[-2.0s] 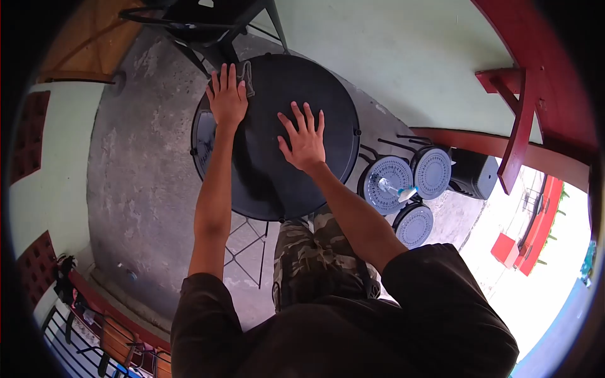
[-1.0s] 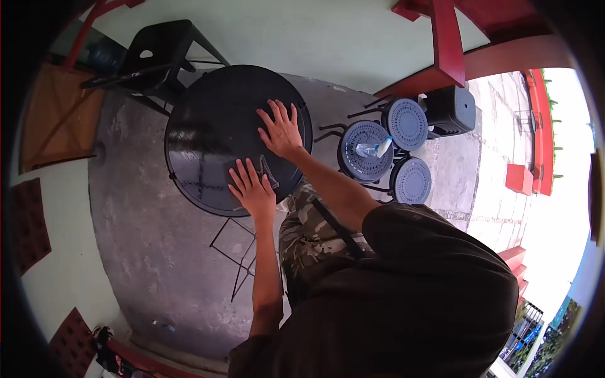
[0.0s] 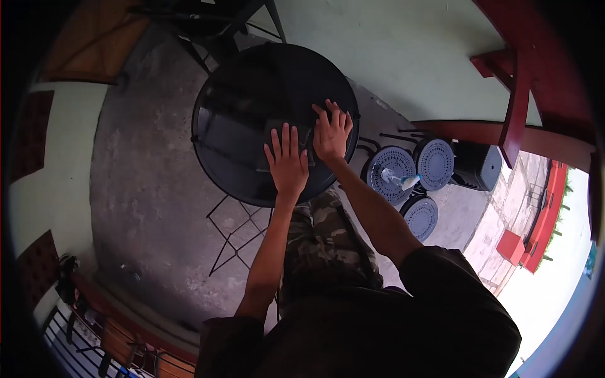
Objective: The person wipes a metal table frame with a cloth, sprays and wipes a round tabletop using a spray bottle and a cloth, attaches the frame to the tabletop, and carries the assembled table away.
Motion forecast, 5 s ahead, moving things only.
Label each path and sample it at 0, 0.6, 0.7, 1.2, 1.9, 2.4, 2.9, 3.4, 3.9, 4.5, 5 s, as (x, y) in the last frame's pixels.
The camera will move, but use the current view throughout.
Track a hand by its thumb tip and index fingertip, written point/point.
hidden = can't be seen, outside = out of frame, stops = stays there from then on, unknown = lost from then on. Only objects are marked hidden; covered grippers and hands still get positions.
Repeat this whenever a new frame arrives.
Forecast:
dark grey cloth: (286, 146) (279, 117) (270, 82) (300, 123) (309, 144) (300, 73) (327, 136) (326, 116) (287, 200) (317, 192) (273, 220)
left hand: (304, 150)/(294, 127) (294, 120)/(289, 97) (287, 84)/(281, 63) (312, 126)/(304, 105) (273, 165)/(267, 149) (275, 164)/(266, 148) (275, 165)/(267, 150) (275, 163)/(268, 149) (257, 173)/(256, 159) (267, 223)/(266, 214) (274, 221)/(263, 212)
right hand: (318, 123)/(318, 105) (320, 127)/(314, 107) (320, 128)/(314, 107) (329, 124)/(322, 106) (297, 155)/(287, 129) (296, 73)/(294, 49) (331, 146)/(322, 119) (328, 123)/(334, 98) (282, 210)/(268, 194) (328, 193)/(323, 181) (285, 231)/(274, 211)

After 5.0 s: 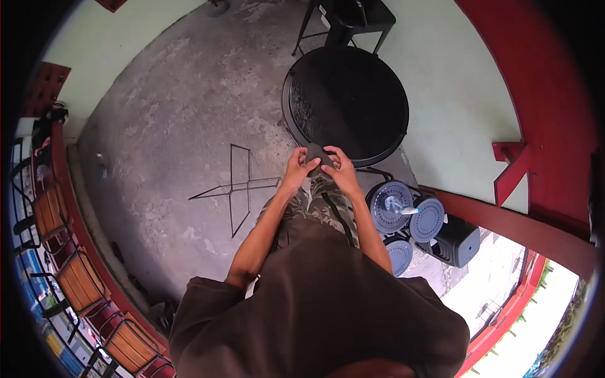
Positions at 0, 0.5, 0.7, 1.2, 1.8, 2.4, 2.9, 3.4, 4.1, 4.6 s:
dark grey cloth: (317, 157) (307, 143) (308, 143) (284, 104) (283, 89) (307, 146) (309, 148) (283, 88) (288, 140) (277, 83)
left hand: (317, 158)/(310, 149) (311, 146)/(294, 141) (311, 146)/(295, 141) (285, 104)/(276, 101) (286, 91)/(279, 89) (309, 148)/(298, 143) (311, 150)/(302, 145) (284, 88)/(277, 87) (297, 140)/(294, 137) (282, 74)/(271, 76)
right hand: (321, 170)/(324, 150) (321, 128)/(319, 118) (327, 128)/(327, 116) (327, 129)/(327, 116) (326, 129)/(326, 116) (327, 129)/(327, 117) (325, 130)/(326, 117) (325, 132)/(325, 117) (327, 131)/(328, 116) (332, 118)/(332, 109)

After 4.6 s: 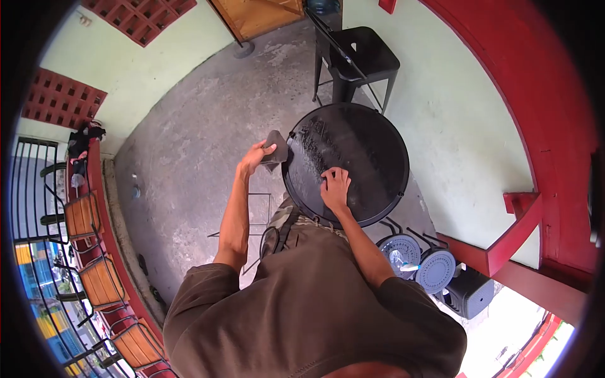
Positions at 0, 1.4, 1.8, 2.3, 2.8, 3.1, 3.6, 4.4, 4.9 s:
dark grey cloth: (274, 150) (375, 107) (367, 106) (302, 124) (300, 113) (368, 102) (385, 118) (408, 189) (387, 123)
left hand: (276, 144)/(270, 142) (374, 114)/(377, 103) (365, 111)/(368, 100) (305, 127)/(303, 121) (302, 115)/(303, 111) (366, 103)/(372, 96) (384, 122)/(393, 118) (407, 184)/(412, 184) (386, 121)/(393, 121)
right hand: (325, 184)/(324, 176) (329, 159)/(337, 155) (331, 159)/(337, 155) (331, 157)/(337, 153) (345, 156)/(353, 152) (350, 157)/(359, 155) stops

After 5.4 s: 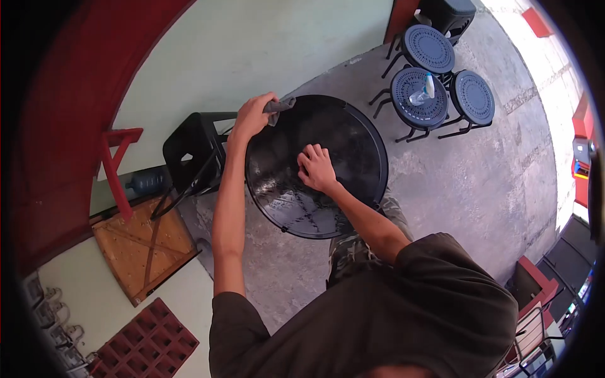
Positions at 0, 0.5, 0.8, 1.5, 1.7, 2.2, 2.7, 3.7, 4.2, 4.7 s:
dark grey cloth: (278, 107) (365, 115) (371, 123) (378, 189) (386, 182) (362, 115) (376, 191) (289, 245) (296, 245) (332, 235)
left hand: (271, 112)/(273, 101) (355, 105)/(362, 109) (359, 117)/(362, 119) (376, 211)/(376, 205) (371, 197)/(376, 193) (356, 123)/(355, 120) (369, 213)/(371, 207) (279, 232)/(281, 226) (296, 235)/(289, 228) (337, 235)/(331, 223)
right hand: (302, 173)/(302, 164) (388, 174)/(393, 167) (385, 176)/(386, 184) (392, 183)/(386, 177) (387, 186)/(384, 181) (382, 191)/(382, 183) (390, 196)/(386, 188) (369, 194)/(370, 188) (374, 191)/(382, 182) (393, 203)/(392, 198)

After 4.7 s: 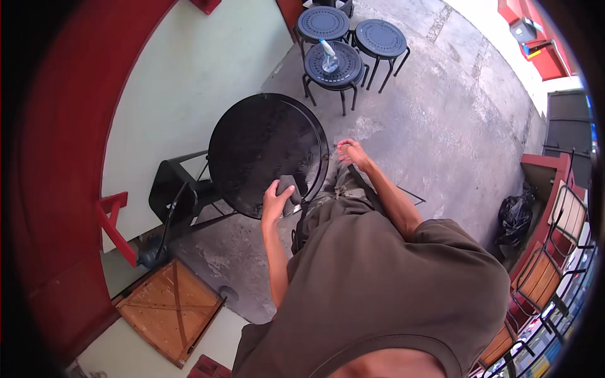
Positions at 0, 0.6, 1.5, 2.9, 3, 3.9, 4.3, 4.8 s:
dark grey cloth: (288, 188) (315, 187) (318, 214) (346, 54) stops
black metal table frame: (412, 197) (412, 197) (386, 205) (457, 148) (452, 146) (453, 118) (415, 99) (227, 224)
left hand: (293, 188)/(287, 182) (336, 187)/(334, 178) (334, 209)/(332, 205) (333, 64)/(313, 57) (341, 80)/(334, 73) (360, 113)/(336, 137) (277, 92)/(279, 138) (138, 239)/(161, 238)
right hand: (339, 147)/(338, 145) (366, 201)/(364, 200) (390, 210)/(386, 212) (489, 151)/(484, 149) (487, 150)/(482, 149) (505, 97)/(486, 81) (537, 79)/(465, 40) (427, 246)/(405, 237)

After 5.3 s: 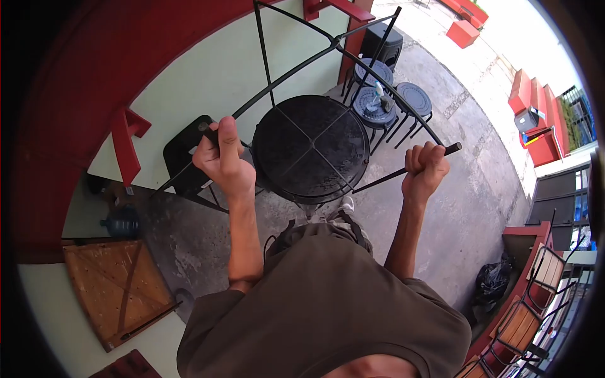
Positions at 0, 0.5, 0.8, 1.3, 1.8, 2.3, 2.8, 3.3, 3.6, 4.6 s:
black metal table frame: (323, 97) (307, 110) (319, 89) (331, 72) (333, 67) (331, 68) (327, 70) (326, 71) (328, 71) (313, 88)
left hand: (221, 117)/(233, 132) (198, 144)/(210, 171) (239, 128)/(248, 146) (268, 107)/(279, 132) (271, 106)/(283, 131) (268, 106)/(279, 129) (264, 105)/(276, 127) (261, 106)/(273, 128) (260, 103)/(271, 135) (264, 115)/(264, 127)
right hand: (446, 148)/(427, 170) (450, 117)/(437, 140) (442, 96)/(431, 119) (434, 75)/(425, 97) (436, 72)/(427, 94) (433, 72)/(425, 94) (430, 73)/(422, 96) (428, 73)/(420, 97) (427, 72)/(420, 96) (417, 71)/(406, 87)

